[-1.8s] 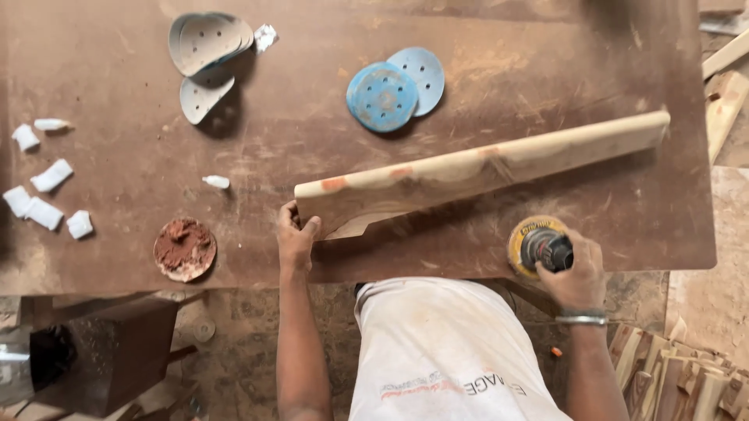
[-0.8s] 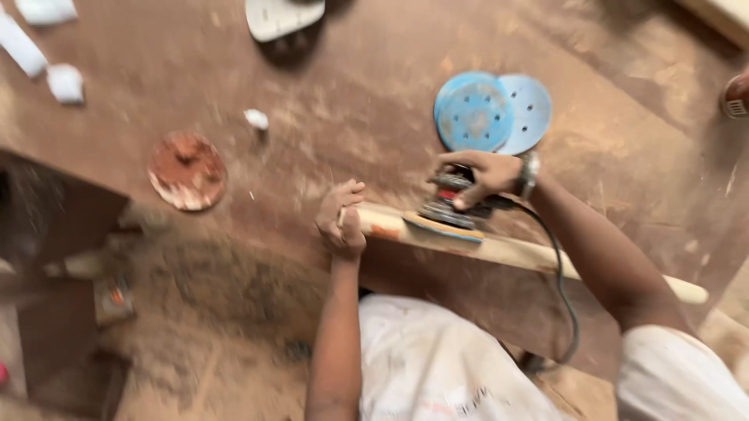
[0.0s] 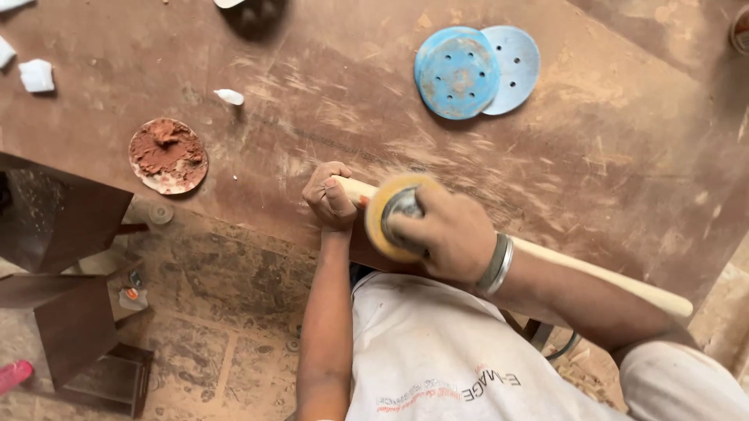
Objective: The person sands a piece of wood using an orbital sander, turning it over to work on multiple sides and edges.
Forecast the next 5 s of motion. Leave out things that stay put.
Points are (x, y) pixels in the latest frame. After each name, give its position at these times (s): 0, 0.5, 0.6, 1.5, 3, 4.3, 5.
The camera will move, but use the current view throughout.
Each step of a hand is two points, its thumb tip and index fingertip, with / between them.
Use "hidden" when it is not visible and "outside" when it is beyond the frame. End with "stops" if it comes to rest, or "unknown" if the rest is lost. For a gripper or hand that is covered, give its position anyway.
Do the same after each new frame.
long wooden plank: (515, 248) (470, 261) (474, 265) (426, 228) (411, 191) (409, 184) (419, 195)
orbital sander with yellow pad: (406, 219) (428, 205) (427, 203) (297, 143) (339, 124) (276, 148) (339, 134)
left hand: (331, 176)/(345, 174) (325, 191)/(343, 184) (322, 183)/(341, 178) (273, 149)/(298, 139) (270, 147)/(291, 144) (274, 148)/(289, 138) (259, 152)/(282, 137)
right hand: (416, 244)/(393, 228) (432, 212)/(414, 182) (437, 213)/(420, 176) (314, 154)/(284, 113) (343, 136)/(322, 88) (304, 167)/(271, 125) (340, 146)/(322, 118)

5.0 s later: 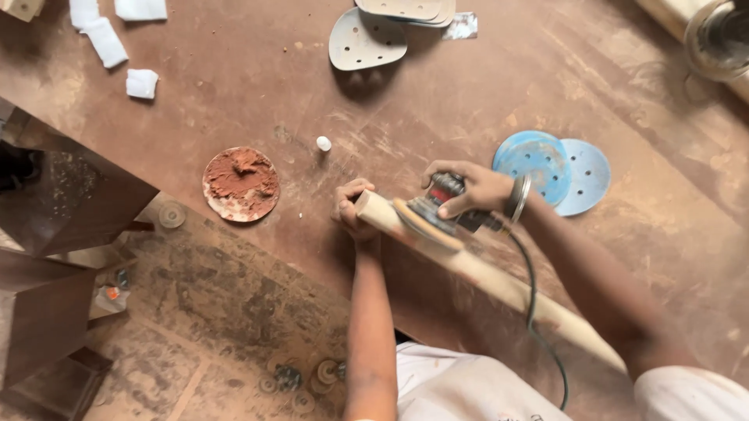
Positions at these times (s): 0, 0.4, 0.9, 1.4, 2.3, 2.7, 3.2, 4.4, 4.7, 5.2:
long wooden plank: (486, 278) (486, 276) (501, 305) (513, 316) (511, 333) (498, 339) (490, 332) (472, 305) (475, 311) (464, 287)
orbital sander with yellow pad: (437, 208) (424, 216) (431, 245) (462, 230) (454, 262) (454, 267) (468, 273) (456, 241) (435, 254) (424, 259)
left hand: (346, 199)/(366, 189) (345, 197)/(366, 188) (350, 194)/(373, 184) (395, 188)/(399, 188) (390, 194)/(397, 191) (392, 194)/(398, 193) (390, 192)/(396, 191) (394, 166)/(385, 167) (391, 167)/(384, 166) (382, 163)/(375, 166)
right hand: (437, 220)/(422, 189) (437, 233)/(426, 192) (445, 273)/(435, 231) (466, 244)/(457, 212) (459, 282)/(459, 242) (460, 296)/(456, 265) (470, 301)/(471, 260) (458, 259)/(456, 226) (443, 281)/(444, 239) (441, 289)/(432, 257)

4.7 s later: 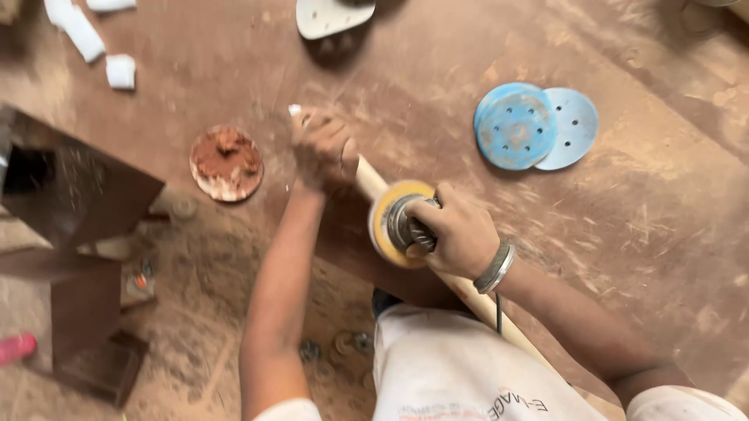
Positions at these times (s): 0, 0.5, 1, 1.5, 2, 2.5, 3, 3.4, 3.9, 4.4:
long wooden plank: (451, 278) (441, 256) (439, 276) (438, 275) (437, 265) (429, 248) (428, 259) (432, 253) (436, 275) (425, 252)
orbital sander with yellow pad: (410, 225) (400, 229) (408, 229) (425, 224) (439, 223) (444, 226) (411, 234) (436, 225) (427, 249) (435, 242)
left hand: (357, 138)/(353, 137) (349, 135)/(344, 139) (351, 143)/(347, 147) (340, 126)/(338, 133) (338, 120)/(337, 126) (324, 103)/(324, 112) (354, 145)/(348, 147) (351, 135)/(347, 135) (340, 138)/(335, 139) (338, 137)/(335, 136)
right hand: (420, 251)/(417, 209) (420, 259)/(406, 228) (416, 254)/(417, 209) (429, 246)/(427, 204) (437, 238)/(438, 198) (443, 236)/(444, 201) (419, 258)/(419, 220) (439, 245)/(440, 204) (431, 268)/(434, 224) (445, 262)/(446, 218)

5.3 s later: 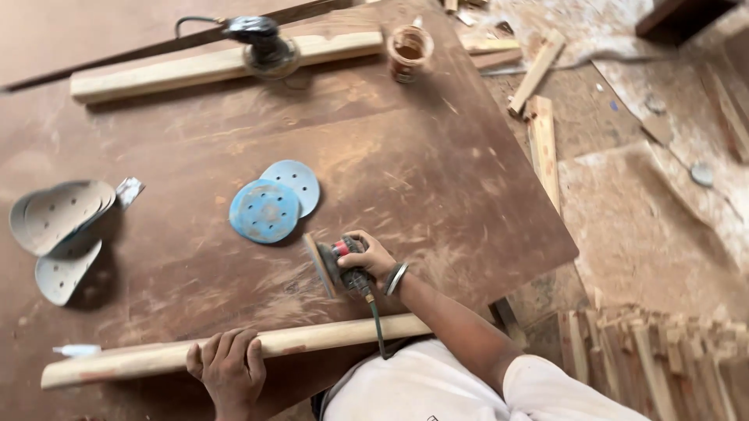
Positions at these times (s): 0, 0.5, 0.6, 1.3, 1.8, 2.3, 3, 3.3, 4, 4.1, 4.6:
long wooden plank: (252, 347) (259, 342) (257, 336) (249, 336) (229, 365) (221, 362) (214, 368) (215, 370) (222, 366) stops
orbital sander with yellow pad: (336, 263) (353, 240) (351, 234) (332, 229) (318, 255) (272, 319) (275, 326) (274, 364) (303, 326) (298, 335) (282, 331)
left hand: (255, 339)/(252, 334) (239, 320)/(240, 328) (236, 318)/(237, 324) (212, 317)/(211, 324) (195, 350)/(198, 361) (164, 352)/(165, 358) (176, 357)/(175, 362) (177, 359)/(177, 363) (164, 358)/(165, 362) (164, 357)/(163, 362) (193, 355)/(195, 358)
right hand: (341, 261)/(342, 239) (361, 237)/(359, 228) (359, 233)/(357, 224) (347, 230)/(335, 219) (327, 247)/(300, 241) (261, 322)/(248, 314) (271, 330)/(256, 321) (299, 367)/(269, 360) (295, 331)/(280, 316) (302, 344)/(280, 329) (293, 335)/(266, 313)

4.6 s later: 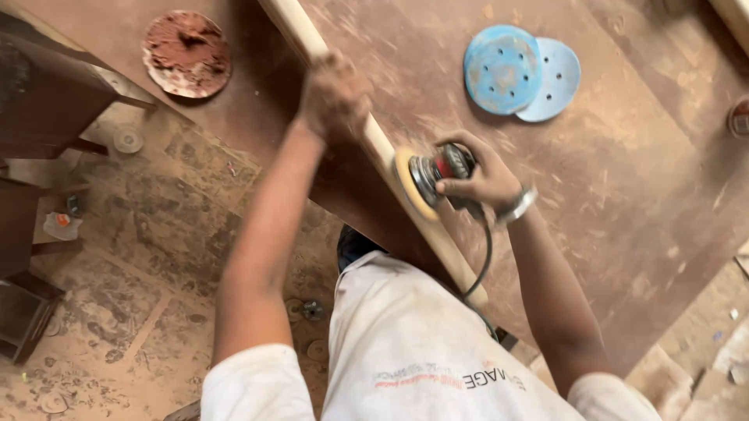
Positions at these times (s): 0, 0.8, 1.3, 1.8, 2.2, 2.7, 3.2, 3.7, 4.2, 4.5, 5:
long wooden plank: (367, 129) (335, 103) (334, 112) (338, 99) (339, 104) (345, 111) (337, 82) (325, 59) (329, 51) (329, 40) (336, 17)
orbital sander with yellow pad: (433, 177) (402, 197) (386, 222) (392, 218) (412, 231) (437, 234) (380, 217) (361, 194) (378, 189) (401, 203) (381, 252)
left hand: (364, 97)/(360, 100) (339, 71)/(334, 69) (336, 79)/(328, 81) (340, 63)/(333, 64) (334, 62)/(330, 62) (389, 155)/(381, 151) (363, 102)/(357, 96) (361, 98)/(355, 95) (361, 80)/(353, 78) (362, 70)/(356, 67) (377, 59)/(373, 54)
right hand: (439, 192)/(440, 148) (402, 215)/(405, 173) (396, 248)/(392, 214) (395, 234)/(391, 206) (418, 256)/(420, 218) (440, 240)/(444, 208) (386, 233)/(385, 208) (372, 215)/(361, 184) (389, 209)/(387, 175) (402, 220)/(409, 176) (399, 281)/(402, 228)

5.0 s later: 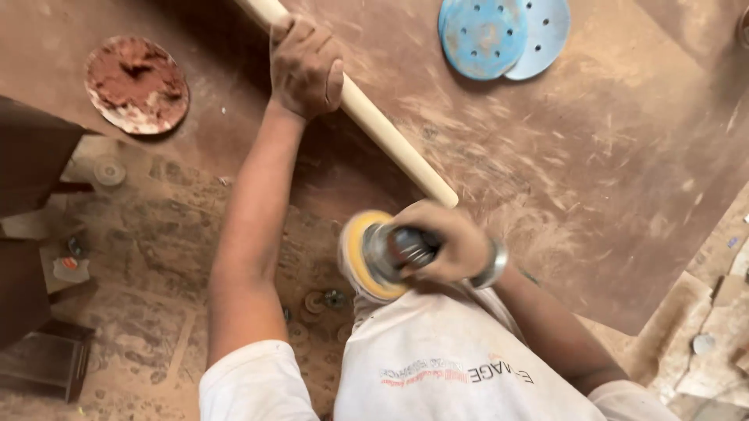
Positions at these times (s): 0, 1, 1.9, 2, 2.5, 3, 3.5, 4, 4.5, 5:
long wooden plank: (287, 35) (310, 60) (316, 44) (311, 40) (301, 30) (294, 36) outside (295, 64) (305, 52) (613, 20)
orbital sander with yellow pad: (389, 251) (437, 206) (475, 201) (514, 207) (567, 222) stops
left hand: (338, 65)/(333, 61) (382, 158)/(383, 132) (385, 156)/(387, 125) (386, 155)/(390, 122) (391, 155)/(394, 121) (382, 162)/(389, 132) (356, 139)/(359, 114) (312, 65)/(306, 70) (339, 62)/(331, 32) (414, 139)/(444, 56)
right hand: (408, 279)/(399, 228) (449, 229)/(440, 201) (473, 227)/(498, 189) (507, 226)/(546, 190) (642, 281)/(695, 229) (533, 5)/(544, 9) (404, 171)/(424, 159) (383, 200)/(395, 172) (371, 175)/(423, 133) (480, 211)/(503, 195)

